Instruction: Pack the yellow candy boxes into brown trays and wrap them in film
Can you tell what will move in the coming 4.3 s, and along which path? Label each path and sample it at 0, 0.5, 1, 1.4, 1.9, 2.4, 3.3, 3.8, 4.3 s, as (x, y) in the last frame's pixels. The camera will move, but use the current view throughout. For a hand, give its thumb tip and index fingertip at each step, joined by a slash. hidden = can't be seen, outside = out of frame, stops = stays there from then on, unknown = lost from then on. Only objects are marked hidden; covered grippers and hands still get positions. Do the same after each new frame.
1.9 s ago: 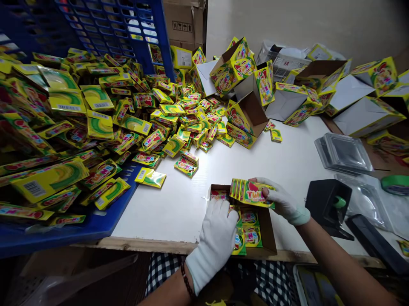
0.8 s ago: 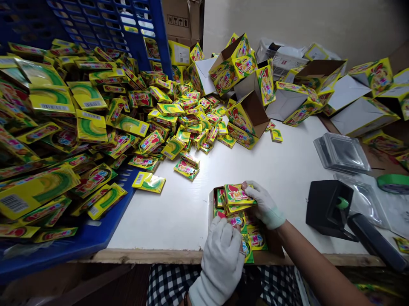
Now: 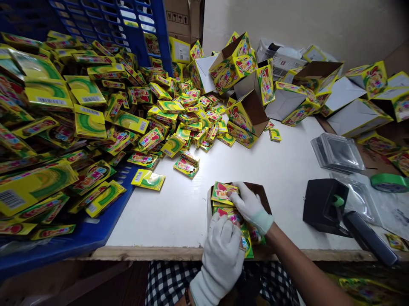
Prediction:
stack of yellow candy boxes: (225, 194) (226, 194) (235, 196) (240, 195) (238, 197) (230, 195) (225, 192) stops
left hand: (237, 244)/(241, 229) (238, 242)/(241, 228) (237, 242)/(241, 227) (237, 242)/(241, 227) (235, 236)/(239, 226) (234, 233)/(239, 226) (237, 239)/(243, 227) (212, 202)/(206, 185) (215, 196)/(211, 185)
right hand: (231, 191)/(231, 189) (230, 193)/(237, 189) (237, 192)/(244, 185) (242, 193)/(247, 187) (245, 194)/(251, 187) (234, 193)/(237, 190) (233, 188)/(232, 186) (248, 196)/(240, 187) (238, 200)/(232, 191)

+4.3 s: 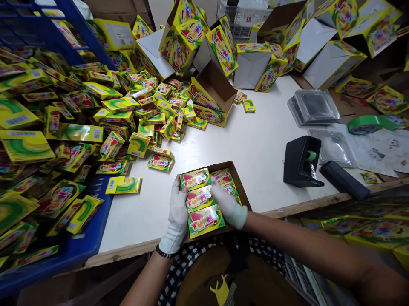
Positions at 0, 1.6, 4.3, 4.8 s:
yellow candy box: (160, 162) (160, 162) hidden (220, 178)
left hand: (185, 187)/(184, 176) (210, 224)/(214, 219) (211, 194)/(207, 175) (210, 198)/(203, 180)
right hand: (211, 184)/(207, 176) (237, 204)/(232, 203) unknown

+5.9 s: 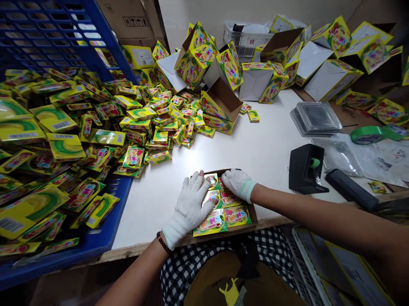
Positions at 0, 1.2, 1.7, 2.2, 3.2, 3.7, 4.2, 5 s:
yellow candy box: (158, 156) (226, 174) (230, 194) hidden hidden hidden hidden hidden
yellow candy box: (133, 157) (133, 157) (141, 159) (204, 181) (231, 191) hidden hidden hidden
yellow candy box: hidden hidden hidden (128, 172) (128, 172) (130, 169) (234, 178) (224, 183)
left hand: (215, 200)/(212, 182) (194, 166)/(190, 161) (147, 161)/(139, 163) (208, 187)/(206, 181) (183, 187)/(183, 178) (141, 169)/(140, 163) (230, 213)/(225, 190) (169, 162)/(166, 155)
right hand: (229, 181)/(227, 182) (231, 181)/(221, 175) (238, 212)/(236, 209) (241, 219)/(230, 204) (237, 196)/(231, 192) (222, 182)/(226, 184) (238, 175)/(231, 174) (230, 186)/(224, 182)

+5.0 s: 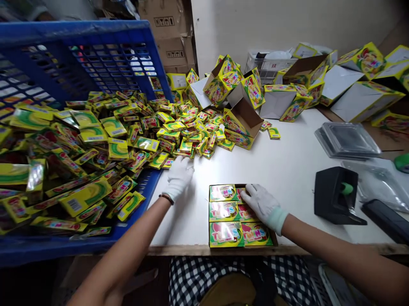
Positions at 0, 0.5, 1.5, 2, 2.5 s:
left hand: (193, 169)/(191, 162) (166, 163)/(159, 158) (239, 212)/(243, 201) (244, 205)/(243, 200) (241, 214)/(243, 197)
right hand: (249, 199)/(243, 194) (249, 199)/(242, 193) (247, 195)/(243, 193) (247, 203)/(241, 194) (248, 192)/(242, 186)

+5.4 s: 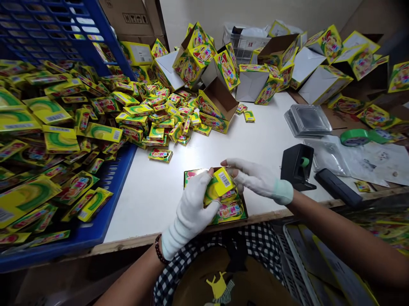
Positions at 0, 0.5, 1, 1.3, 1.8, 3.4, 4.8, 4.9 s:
yellow candy box: (219, 184) (224, 190) (223, 193) hidden hidden hidden hidden hidden
yellow candy box: (160, 155) (160, 155) (190, 162) (215, 168) (218, 175) hidden hidden hidden
yellow candy box: hidden hidden hidden hidden hidden (221, 184) (220, 192) (220, 192)
yellow candy box: hidden hidden hidden hidden hidden (162, 148) (175, 146) (176, 146)
left hand: (216, 197)/(213, 170) (182, 160)/(180, 152) unknown
right hand: (230, 176)/(220, 166) (232, 187)/(230, 186) (225, 186)/(221, 184) (220, 165)/(219, 158) (228, 172)/(227, 172) (231, 178)/(224, 169) (224, 201)/(224, 204) (225, 201)/(224, 205)

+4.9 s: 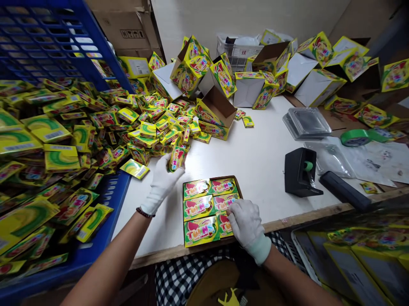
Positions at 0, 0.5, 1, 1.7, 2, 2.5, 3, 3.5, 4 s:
yellow candy box: (178, 157) (228, 186) (226, 201) stops
yellow candy box: (135, 168) (135, 168) (140, 169) (208, 180) (217, 166) (222, 185) stops
left hand: (183, 168)/(176, 156) (225, 202)/(224, 175) (154, 171)/(137, 161) (204, 174)/(199, 165) (206, 165)/(201, 160) (201, 179)/(202, 174) (203, 186)/(204, 182) (215, 191)/(210, 174) (219, 201)/(213, 179)
right hand: (231, 212)/(230, 216) (233, 194)/(232, 176) (230, 192)/(225, 192) (222, 177)/(219, 166) (228, 173)/(225, 154) (220, 177)/(216, 177) (214, 183)/(214, 185) (221, 165)/(213, 166) (223, 172)/(218, 170)

